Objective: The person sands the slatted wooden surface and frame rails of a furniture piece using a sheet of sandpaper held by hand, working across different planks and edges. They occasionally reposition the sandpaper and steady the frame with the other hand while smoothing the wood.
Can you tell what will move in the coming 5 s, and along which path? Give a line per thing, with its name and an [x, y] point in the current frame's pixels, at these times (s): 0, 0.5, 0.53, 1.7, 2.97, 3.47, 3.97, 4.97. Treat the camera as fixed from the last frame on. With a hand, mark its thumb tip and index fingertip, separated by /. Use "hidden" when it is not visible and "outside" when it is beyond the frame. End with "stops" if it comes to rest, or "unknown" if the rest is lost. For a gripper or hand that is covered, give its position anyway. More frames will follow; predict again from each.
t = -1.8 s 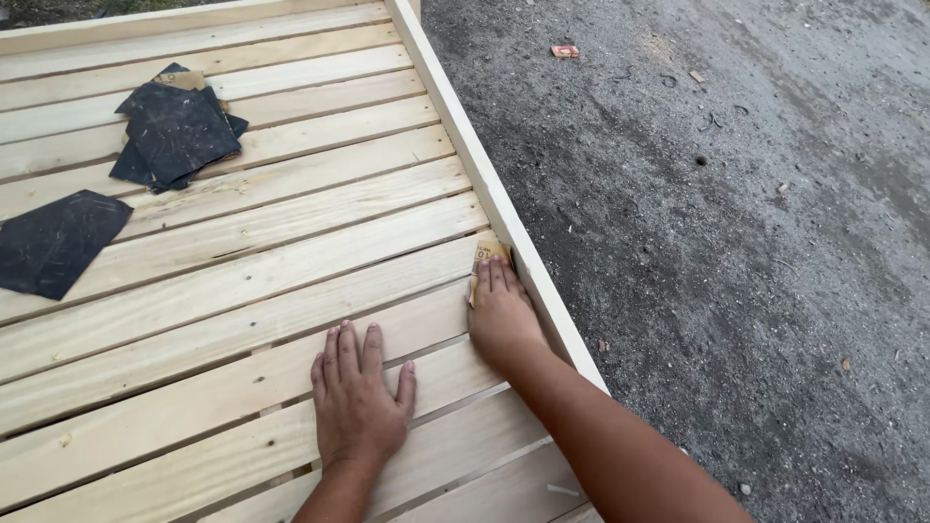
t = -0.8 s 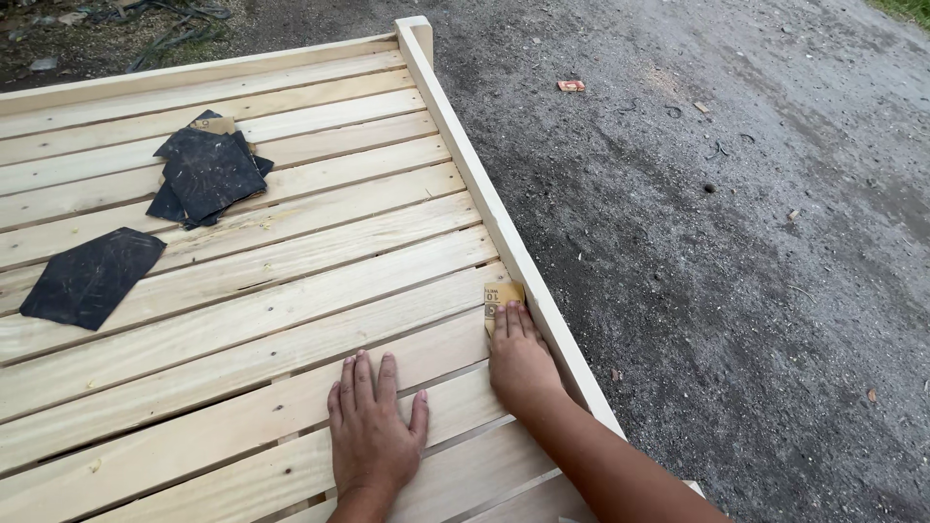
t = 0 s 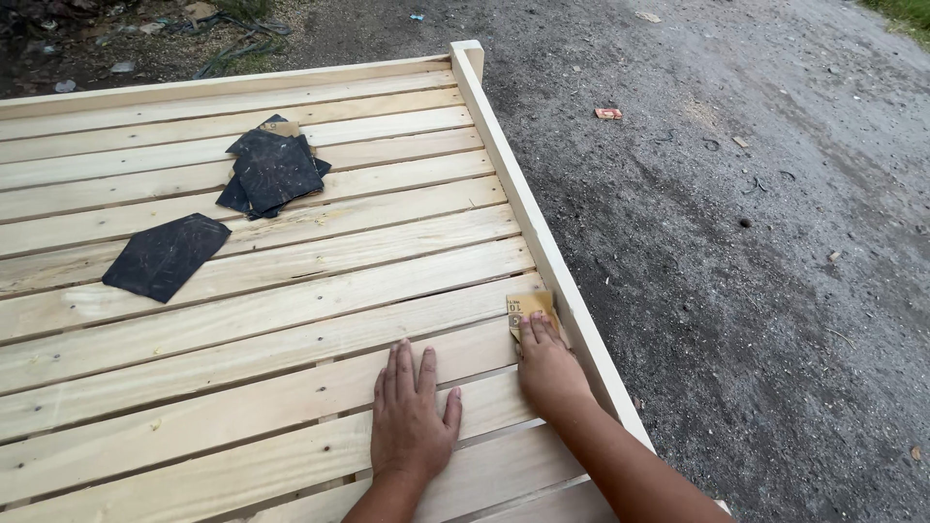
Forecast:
folded tan-backed sandpaper sheet: [530, 312] [482, 376] [456, 372] [386, 421] hidden [590, 470] [269, 517] [378, 395]
left hand: [455, 389]/[423, 347] [479, 412]/[495, 382] [453, 412]/[470, 381] [382, 446]/[412, 408] unknown
right hand: [518, 344]/[525, 310] [578, 402]/[610, 366] [581, 394]/[616, 363] [613, 406]/[618, 423] [630, 431]/[633, 456] [639, 432]/[643, 436] [519, 408]/[530, 367] [531, 399]/[535, 364]

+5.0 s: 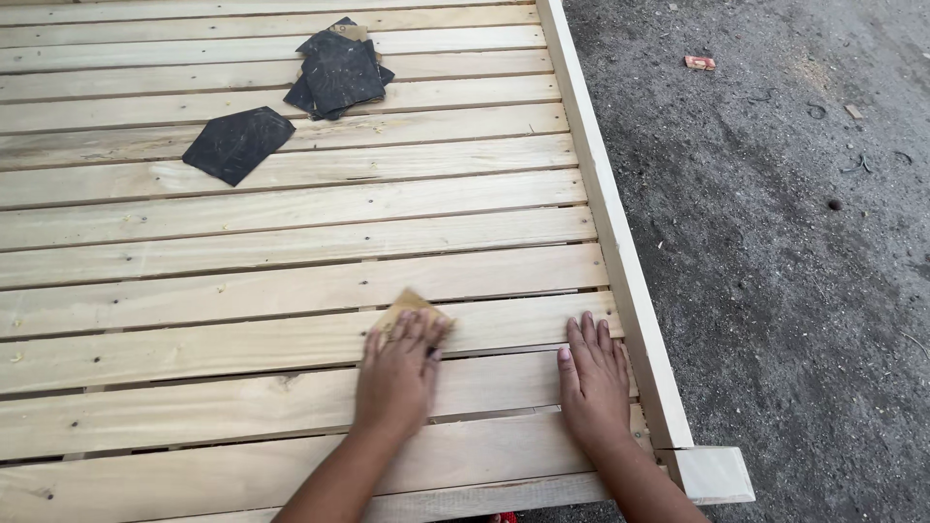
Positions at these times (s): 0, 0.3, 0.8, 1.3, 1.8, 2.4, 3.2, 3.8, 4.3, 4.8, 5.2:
folded tan-backed sandpaper sheet: [411, 318] [500, 311] [505, 311] [286, 263] [555, 242] [467, 235] [604, 204] [568, 118] [558, 162] [543, 151] [515, 33]
left hand: [433, 352]/[437, 315] [495, 349]/[511, 319] [510, 347]/[524, 314] [318, 289]/[326, 258] [543, 275]/[566, 251] [483, 257]/[478, 223] [627, 222]/[620, 196] [586, 134]/[581, 112] [578, 191]/[573, 172] [565, 184]/[557, 156] [535, 76]/[529, 45]
right hand: [564, 351]/[575, 318] [573, 347]/[612, 316] [592, 371]/[633, 322] [606, 270]/[628, 273] [606, 244]/[616, 266] [608, 260]/[613, 269] [786, 245]/[760, 237] [684, 144]/[664, 146] [579, 109]/[574, 88] [527, 39]/[523, 20] [530, 37]/[523, 16]

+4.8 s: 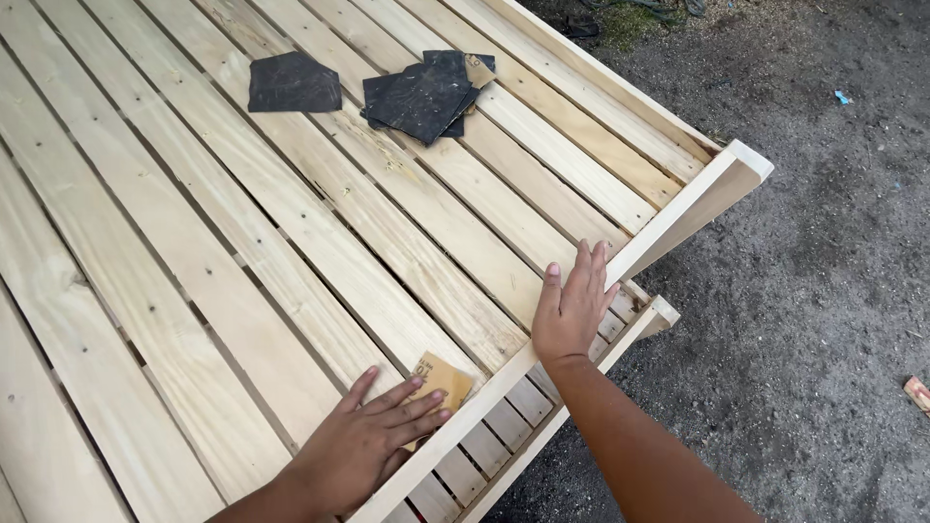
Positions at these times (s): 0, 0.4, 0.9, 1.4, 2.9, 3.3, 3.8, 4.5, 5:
folded tan-backed sandpaper sheet: [439, 388] [576, 241] [368, 437] [558, 261] [519, 299] [475, 340] [429, 376] [491, 319] [502, 296]
left hand: [409, 446]/[445, 409] [548, 301]/[582, 266] [364, 485]/[388, 454] [539, 305]/[567, 282] [495, 351]/[522, 319] [454, 388]/[483, 356] [409, 431]/[445, 391] [459, 370]/[493, 347] [488, 348]/[508, 330]
right hand: [554, 266]/[584, 240] [559, 267]/[584, 237] [566, 267]/[591, 241] [648, 221]/[662, 212] [665, 181]/[693, 198] [576, 224]/[618, 211] [574, 222]/[607, 212] [573, 227]/[598, 215] [536, 256]/[556, 240]

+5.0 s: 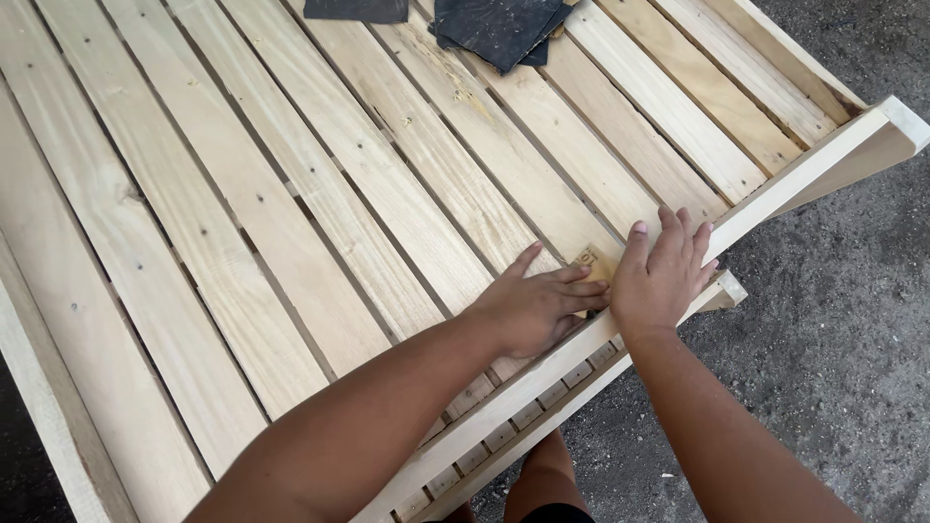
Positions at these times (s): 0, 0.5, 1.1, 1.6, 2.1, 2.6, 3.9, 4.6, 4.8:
folded tan-backed sandpaper sheet: [591, 272] [415, 410] [503, 350] [708, 202] [780, 67] [819, 113] [645, 243] [589, 278] [702, 191]
left hand: [569, 330]/[592, 311] [392, 465]/[438, 428] [468, 407]/[514, 376] [677, 246]/[703, 230] [794, 109]/[795, 86] [818, 151]/[840, 133] [633, 294]/[655, 274] [561, 331]/[597, 311] [694, 237]/[717, 219]
right hand: [639, 228]/[664, 211] [641, 225]/[665, 208] [690, 217]/[719, 199] [871, 176]/[884, 164] [856, 146]/[816, 153] [846, 153]/[823, 163] [769, 207]/[769, 213] [757, 212]/[766, 214] [783, 205]/[793, 204]

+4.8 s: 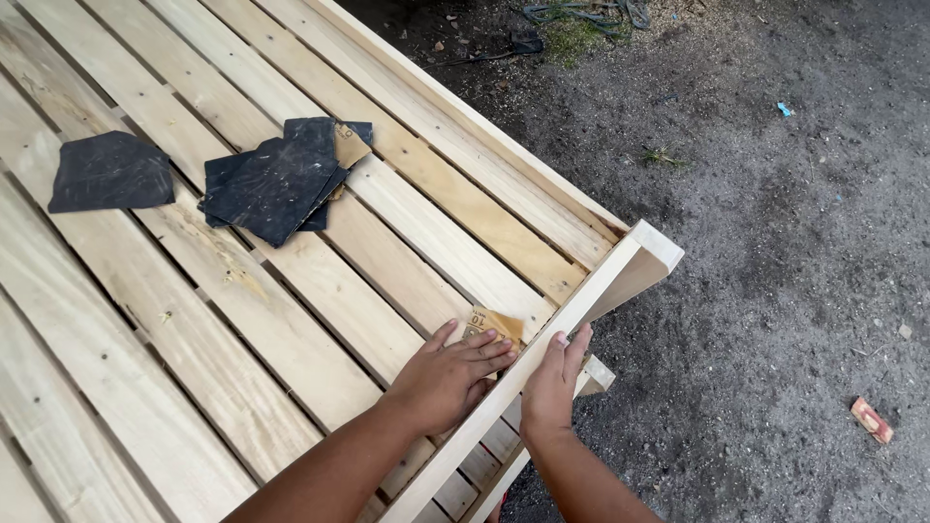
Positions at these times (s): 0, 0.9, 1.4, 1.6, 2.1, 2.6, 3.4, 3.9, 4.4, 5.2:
folded tan-backed sandpaper sheet: [493, 331] [580, 265] [419, 444] outside [491, 383] [489, 250] [443, 308] [427, 313] [285, 437] outside
left hand: [490, 382]/[513, 356] [591, 270]/[583, 281] [392, 492]/[382, 508] outside [454, 397]/[456, 385] [456, 357]/[451, 365] [433, 345]/[418, 406] [425, 344]/[414, 406] [355, 425]/[362, 449] [337, 440]/[345, 461]
right hand: [566, 334]/[586, 323] [622, 254]/[631, 224] [459, 386]/[457, 344] [431, 440]/[430, 393] [508, 383]/[501, 358] [525, 257]/[487, 259] [489, 293]/[462, 321] [473, 305]/[440, 332] [342, 422]/[296, 470] [239, 521]/outside

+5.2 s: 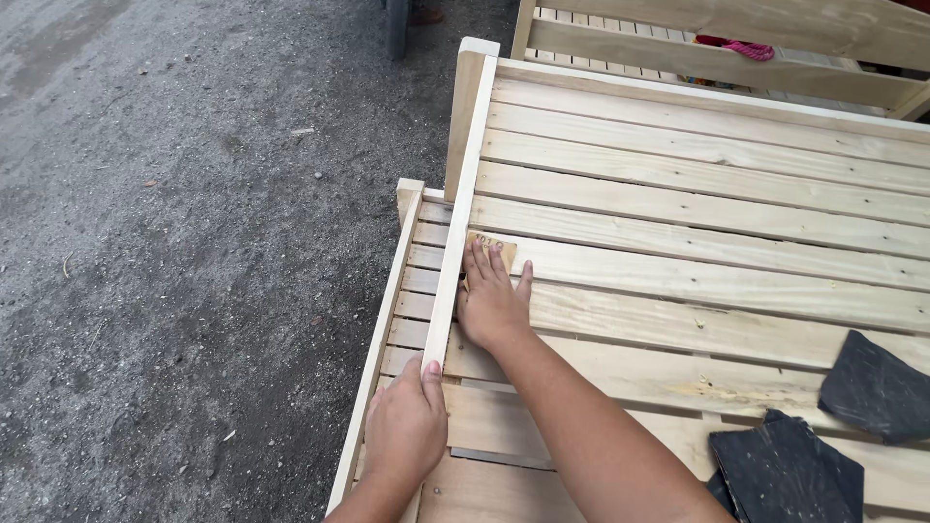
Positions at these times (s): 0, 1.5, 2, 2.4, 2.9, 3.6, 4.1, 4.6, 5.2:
folded tan-backed sandpaper sheet: [491, 253] outside outside outside outside outside [463, 440] [479, 344] [485, 347]
left hand: [434, 366]/[423, 361] outside outside outside outside outside [429, 409]/[400, 373] [442, 380]/[418, 351] [441, 372]/[419, 348]
right hand: [459, 285]/[467, 236] outside outside outside outside outside [427, 512]/[438, 450] [449, 388]/[461, 337] [462, 387]/[473, 334]

